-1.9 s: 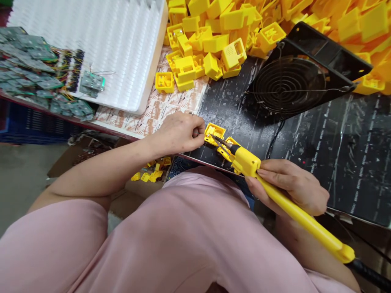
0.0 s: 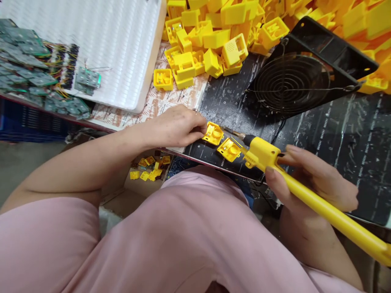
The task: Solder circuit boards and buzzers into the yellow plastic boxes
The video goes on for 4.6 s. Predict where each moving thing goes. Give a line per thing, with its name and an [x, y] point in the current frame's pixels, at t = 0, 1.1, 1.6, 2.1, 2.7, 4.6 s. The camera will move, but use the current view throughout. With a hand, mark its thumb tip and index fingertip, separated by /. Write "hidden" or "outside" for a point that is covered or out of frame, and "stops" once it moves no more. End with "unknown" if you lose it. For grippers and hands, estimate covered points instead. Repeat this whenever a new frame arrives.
yellow soldering gun: [281, 171] [257, 170] [269, 168] [295, 162] [256, 137] [274, 177]
yellow plastic box: [162, 79] [162, 79] [162, 79] [162, 79] [177, 101] [210, 138]
left hand: [198, 133]/[199, 136] [206, 124]/[204, 123] [206, 123]/[202, 122] [210, 136]/[221, 120] [174, 107]/[177, 94] [195, 136]/[197, 136]
right hand: [263, 164]/[280, 149] [239, 164]/[251, 168] [256, 166]/[265, 164] [261, 164]/[269, 150] [228, 155]/[231, 144] [258, 175]/[280, 153]

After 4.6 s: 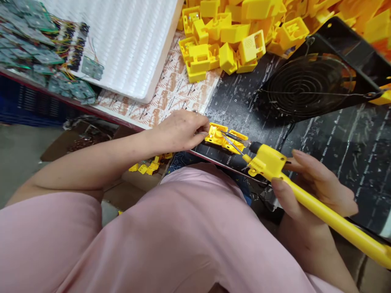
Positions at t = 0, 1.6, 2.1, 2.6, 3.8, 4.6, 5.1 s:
yellow soldering gun: [284, 179] [348, 167] [287, 172] [263, 178] [274, 183] [259, 151] [252, 138]
left hand: [203, 132]/[204, 133] [205, 134]/[203, 134] [204, 129]/[203, 131] [207, 126]/[208, 127] [208, 125]/[208, 127] [119, 18]/[105, 16] unknown
right hand: [266, 176]/[294, 155] [295, 167]/[316, 135] [273, 164]/[303, 156] [250, 171]/[260, 173] [252, 174]/[259, 180] unknown

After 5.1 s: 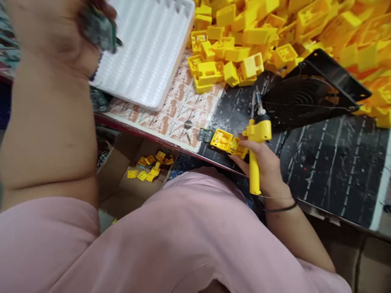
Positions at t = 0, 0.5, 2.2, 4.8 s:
yellow soldering gun: [257, 142] [340, 177] [290, 194] hidden
right hand: [231, 154]/[237, 141] [351, 196]/[368, 153] [272, 184]/[280, 190] unknown

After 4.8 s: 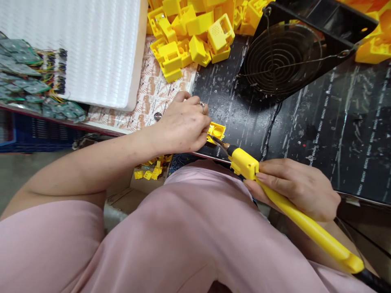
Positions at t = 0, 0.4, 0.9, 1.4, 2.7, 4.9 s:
yellow soldering gun: hidden [275, 181] [286, 171] [295, 161] [263, 136] hidden
yellow plastic box: [216, 133] [216, 133] [214, 133] [149, 162] hidden hidden
yellow plastic box: hidden hidden hidden hidden [194, 102] [221, 134]
left hand: [204, 130]/[199, 133] [205, 129]/[199, 133] [204, 130]/[207, 123] [166, 142]/[186, 98] [194, 115]/[202, 97] [65, 91]/[76, 96]

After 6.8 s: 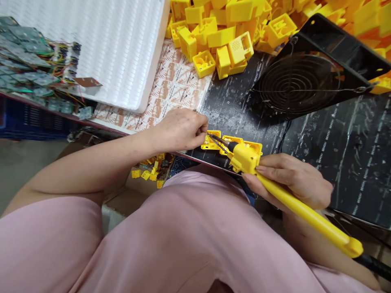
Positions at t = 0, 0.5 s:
yellow soldering gun: [263, 175] [272, 176]
right hand: [243, 171]/[254, 175] [258, 175]/[266, 177]

